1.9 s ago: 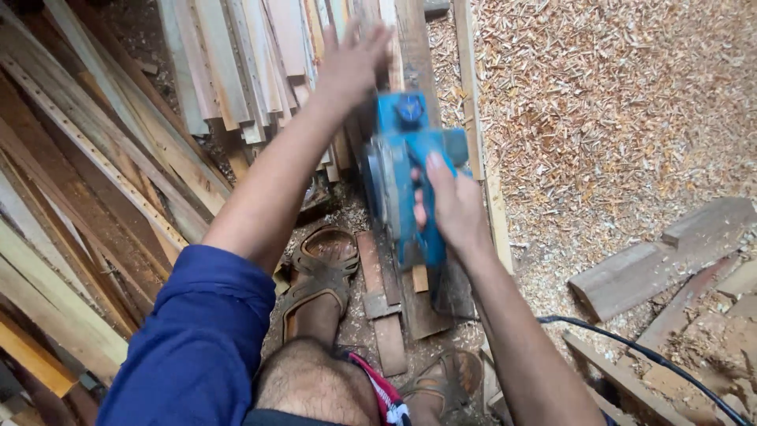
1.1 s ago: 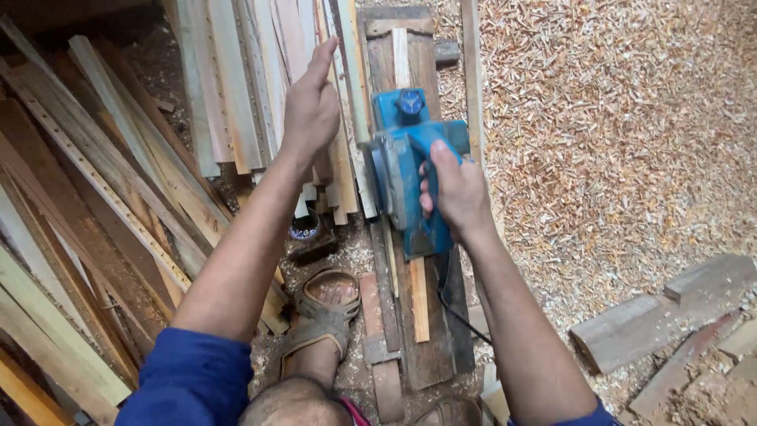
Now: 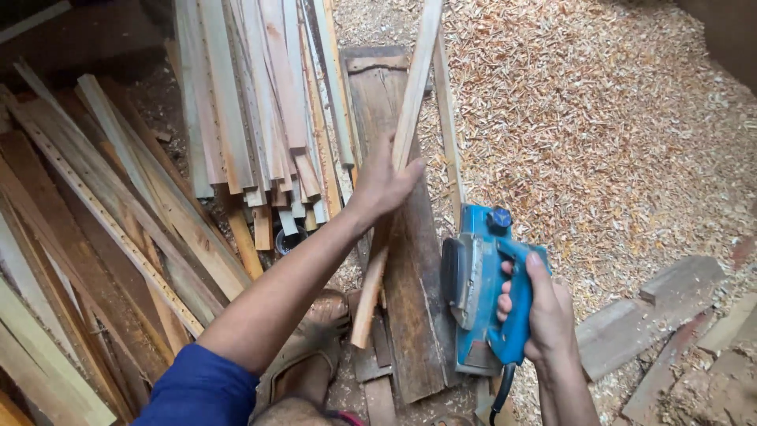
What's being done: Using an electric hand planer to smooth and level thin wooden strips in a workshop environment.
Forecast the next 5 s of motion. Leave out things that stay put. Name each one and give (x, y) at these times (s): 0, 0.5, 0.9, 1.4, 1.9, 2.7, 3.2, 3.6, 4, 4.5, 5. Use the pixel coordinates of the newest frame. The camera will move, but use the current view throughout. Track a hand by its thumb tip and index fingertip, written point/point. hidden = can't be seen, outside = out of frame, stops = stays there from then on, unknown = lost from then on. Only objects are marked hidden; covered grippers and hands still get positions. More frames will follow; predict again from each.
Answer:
blue electric hand planer: (488, 290) (499, 334) (464, 330) (431, 351) (419, 282) (382, 138) (408, 107) (485, 259) stops
pale planed wooden strip: (396, 166) (432, 248) (399, 201) (395, 198) (396, 188) (386, 190) (386, 190) (386, 204) (377, 221) (213, 71) (187, 56)
left hand: (421, 164)/(401, 133) (451, 263)/(448, 265) (380, 184)/(406, 154) (372, 176)/(397, 143) (388, 139)/(395, 138) (296, 117)/(299, 96) (338, 176)/(340, 165) (391, 225)/(382, 235) (384, 254)/(376, 232) (249, 168)/(229, 137) (169, 155)/(169, 151)
right hand: (535, 257)/(506, 269) (546, 310)/(513, 323) (493, 337)/(470, 342) (455, 387)/(443, 398) (440, 280)/(422, 294) (395, 96)/(388, 133) (454, 41)/(428, 77) (560, 237)/(525, 241) (499, 285)/(503, 269) (232, 212)/(223, 181) (207, 186)/(215, 153)

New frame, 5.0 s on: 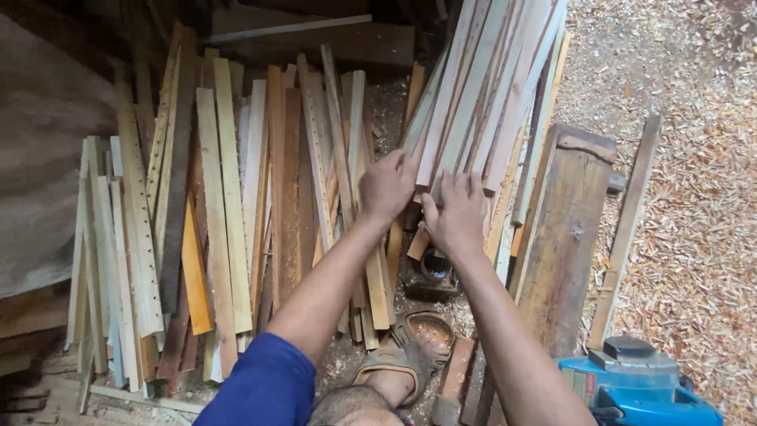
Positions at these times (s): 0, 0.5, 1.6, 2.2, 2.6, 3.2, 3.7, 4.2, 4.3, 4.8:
blue electric hand planer: (636, 388) (636, 388) (636, 388) (636, 388) (636, 388) (636, 388) (636, 388) (642, 406) (643, 406) outside
thin tan wooden strip: (341, 168) (330, 173) (564, 296) (566, 272) (570, 273) (586, 289) (598, 318) (576, 301) (580, 305) (599, 315)
pale cream wooden strip: (357, 192) (357, 192) (357, 192) (367, 207) (369, 210) (375, 206) (402, 214) stops
left hand: (414, 161)/(409, 155) (334, 205)/(324, 181) (534, 321)/(517, 320) (372, 232)/(357, 228) (360, 220)/(362, 215) (411, 231)/(398, 211) (554, 328)/(549, 325) (548, 319)/(535, 305) (559, 328)/(539, 301) (564, 360)/(569, 325)
right hand: (426, 197)/(444, 174) (410, 318)/(412, 302) (512, 365)/(530, 357) (519, 358)/(542, 346) (524, 359)/(545, 346) (527, 361)/(548, 353) outside/(560, 421) outside outside/(702, 421) outside/(697, 425)

